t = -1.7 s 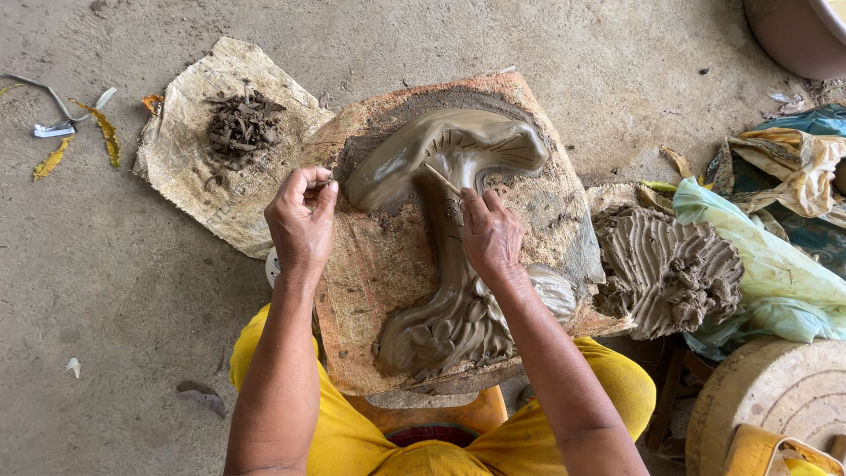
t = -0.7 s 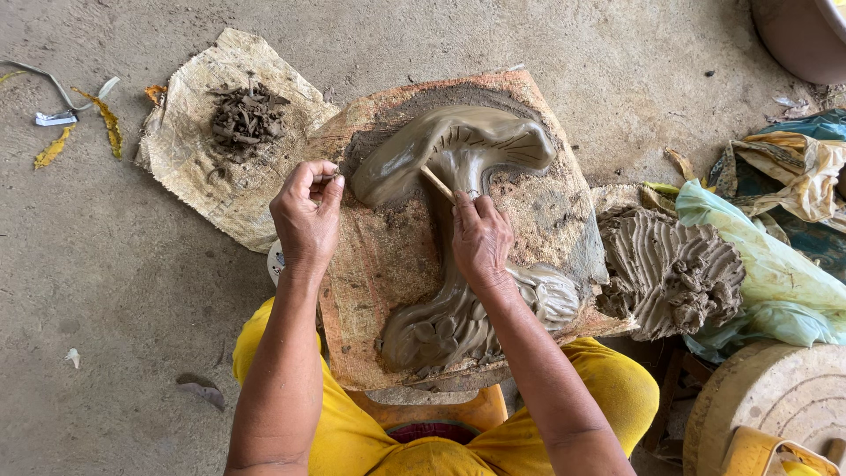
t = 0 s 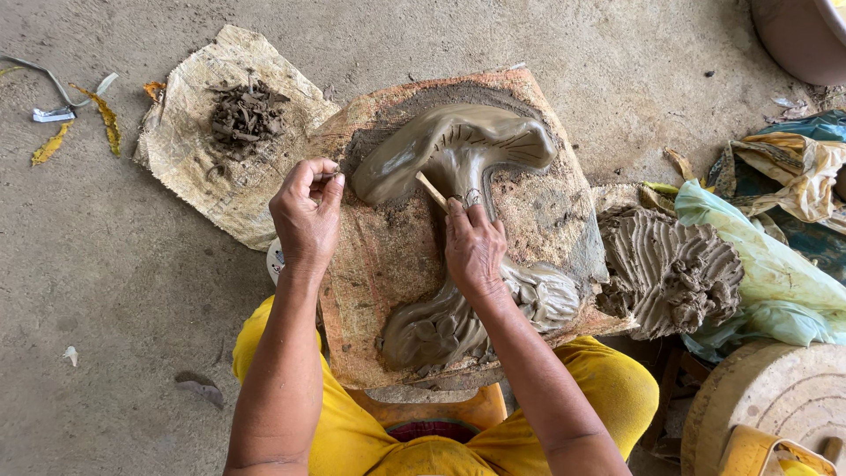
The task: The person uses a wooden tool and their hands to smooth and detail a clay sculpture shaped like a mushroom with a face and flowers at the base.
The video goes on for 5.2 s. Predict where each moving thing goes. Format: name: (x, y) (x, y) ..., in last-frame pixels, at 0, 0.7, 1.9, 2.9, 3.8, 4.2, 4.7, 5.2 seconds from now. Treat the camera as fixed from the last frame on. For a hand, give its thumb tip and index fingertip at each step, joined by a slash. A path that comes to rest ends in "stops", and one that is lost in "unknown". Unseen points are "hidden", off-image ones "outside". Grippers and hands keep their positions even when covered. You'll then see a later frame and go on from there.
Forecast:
wooden sculpting tool: (435, 193) (411, 205) (428, 198) (434, 391) (463, 423) (462, 419) (479, 405) (473, 416)
left hand: (342, 176)/(336, 170) (340, 175)/(334, 168) (339, 174)/(333, 167) (329, 261)/(326, 258) (434, 419)/(436, 409) (439, 417)/(439, 411) (389, 370)/(391, 366) (406, 388)/(385, 353)
right hand: (452, 218)/(453, 201) (434, 229)/(433, 211) (447, 220)/(443, 204) (460, 402)/(455, 397) (481, 427)/(473, 420) (479, 424)/(473, 418) (498, 420)/(492, 415) (496, 432)/(492, 426)

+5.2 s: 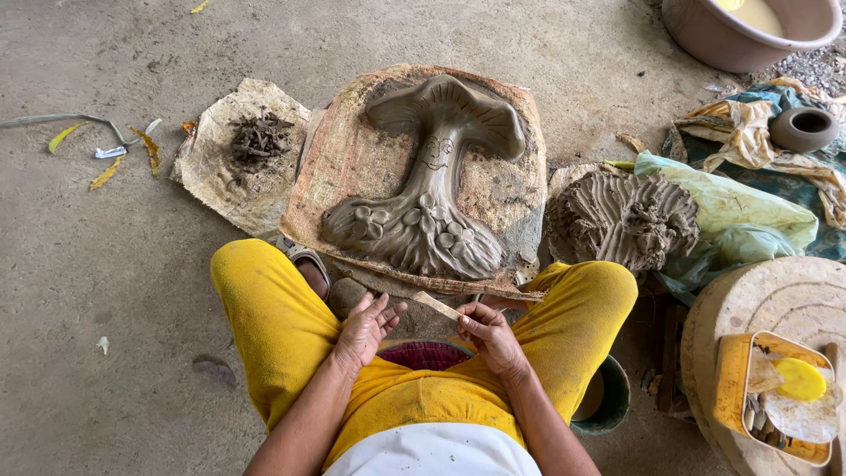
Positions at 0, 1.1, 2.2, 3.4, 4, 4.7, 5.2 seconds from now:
wooden sculpting tool: (440, 307) (452, 295) (453, 289) (507, 280) (535, 173) (518, 203) (509, 207)
left hand: (384, 296)/(371, 293) (332, 226)/(330, 215) (310, 239)/(300, 212) (309, 236)/(301, 207) (316, 221)/(311, 211) (315, 209)/(297, 162) (311, 199)/(297, 150)
right hand: (462, 318)/(459, 315) (472, 308)/(468, 307) (474, 303)/(469, 302) (518, 310)/(520, 283) (545, 202)/(545, 175) (526, 199)/(533, 196) (514, 204)/(520, 201)

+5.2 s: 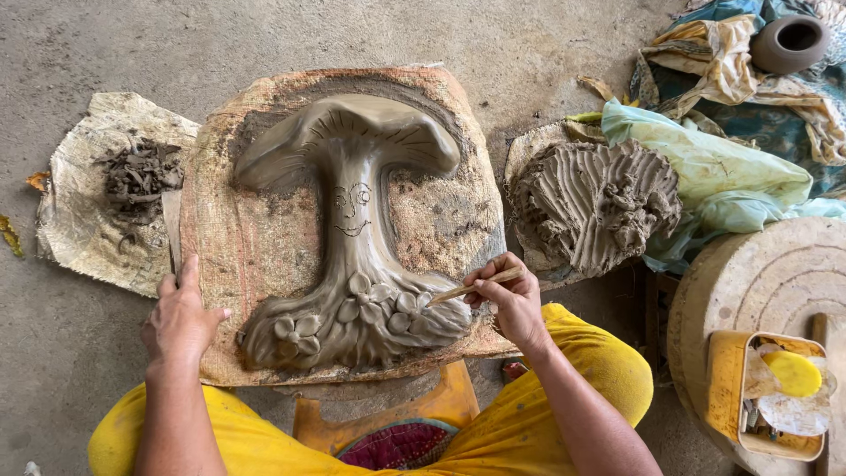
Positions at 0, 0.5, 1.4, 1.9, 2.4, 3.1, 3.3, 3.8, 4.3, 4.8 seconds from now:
wooden sculpting tool: (476, 284) (465, 290) (463, 290) (464, 283) (433, 280) (423, 277) (421, 277) (473, 358) (447, 382) (444, 381)
left hand: (226, 311)/(184, 253) (224, 311)/(186, 254) (222, 310)/(184, 254) (224, 311)/(186, 254) (226, 312)/(193, 257) (227, 312)/(194, 259) (225, 313)/(194, 259) (232, 310)/(199, 255) (233, 309)/(206, 260) (236, 309)/(207, 261)
right hand: (482, 280)/(488, 274) (473, 283)/(479, 278) (469, 284)/(474, 279) (467, 284)/(473, 275) (434, 276)/(439, 236) (422, 275)/(426, 239) (421, 275)/(425, 244) (471, 349)/(481, 356) (448, 388)/(449, 387) (444, 386)/(444, 386)

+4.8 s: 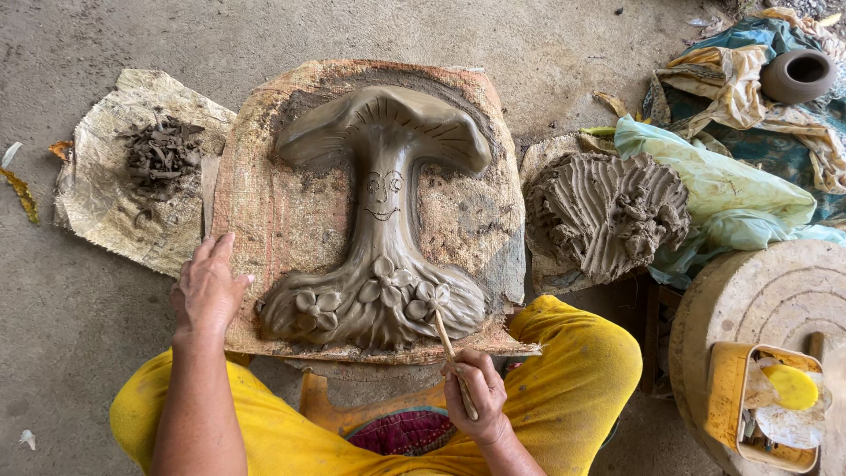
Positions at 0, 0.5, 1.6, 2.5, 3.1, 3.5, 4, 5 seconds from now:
wooden sculpting tool: (453, 361) (449, 372) (449, 337) (453, 328) (386, 393) (404, 374) (470, 340) (439, 274)
left hand: (251, 282)/(226, 232) (251, 283)/(229, 236) (247, 282)/(219, 238) (247, 283)/(222, 240) (323, 349)/(338, 337) (363, 358)/(376, 341) (346, 315)/(338, 314) (271, 269)/(249, 299)
right hand: (453, 367)/(454, 365) (446, 377)/(452, 372) (443, 333)/(452, 336) (450, 323)/(456, 323) (390, 409)/(395, 405) (402, 392)/(399, 385) (459, 332)/(458, 346) (443, 269)/(442, 267)

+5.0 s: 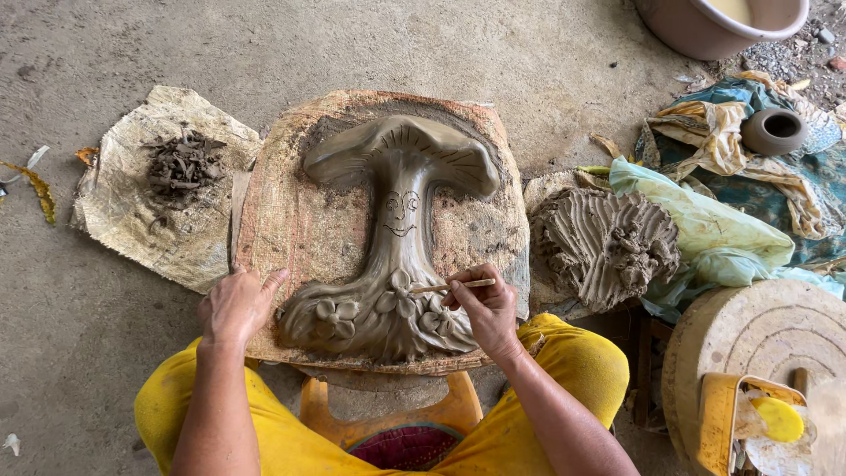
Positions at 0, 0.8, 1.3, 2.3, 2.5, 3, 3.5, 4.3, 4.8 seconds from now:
wooden sculpting tool: (452, 287) (466, 298) (455, 334) (438, 331) (437, 330) (445, 332) (430, 336) (431, 326) (439, 299)
left hand: (283, 273)/(258, 302) (285, 276)/(257, 300) (281, 274)/(256, 273) (286, 278)/(261, 261) (286, 278)/(262, 263) (285, 278)/(259, 264) (287, 278)/(262, 252) (290, 280)/(264, 260) (292, 251)/(292, 247)
right hand: (456, 283)/(456, 280) (457, 291)/(460, 292) (452, 326)/(453, 324) (438, 330)/(440, 329) (436, 328)/(439, 326) (444, 329)/(448, 330) (421, 336)/(431, 333) (420, 325)/(431, 322) (441, 305)/(446, 308)

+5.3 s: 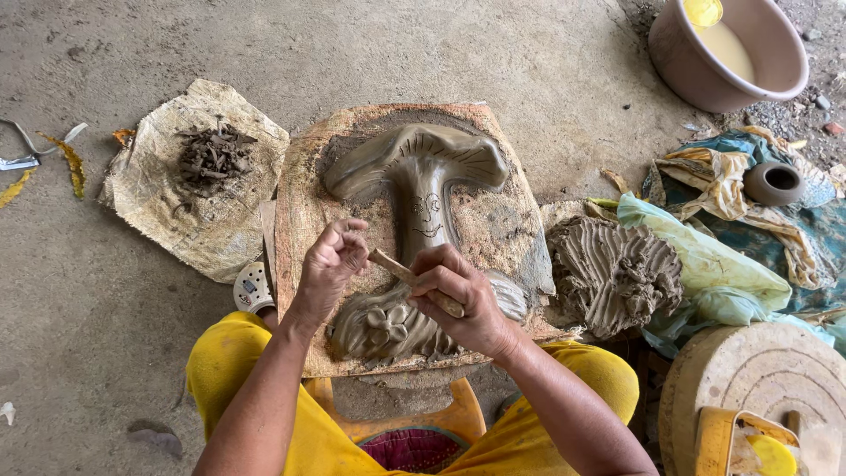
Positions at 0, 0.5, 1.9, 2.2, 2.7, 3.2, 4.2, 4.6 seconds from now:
wooden sculpting tool: (415, 282) (496, 264) (462, 267) (489, 260) (430, 432) (436, 445) (469, 371) (449, 365)
left hand: (367, 251)/(373, 239) (335, 238)/(326, 247) (321, 270)/(295, 243) (317, 268)/(296, 251) (392, 411)/(397, 402) (386, 425)/(390, 417) (336, 344)/(315, 342) (310, 273)/(302, 244)
right hand: (410, 301)/(417, 290) (495, 267)/(505, 254) (456, 267)/(463, 260) (484, 263)/(491, 260) (421, 443)/(444, 435) (441, 465)/(455, 462) (471, 373)/(472, 371) (451, 371)/(453, 366)

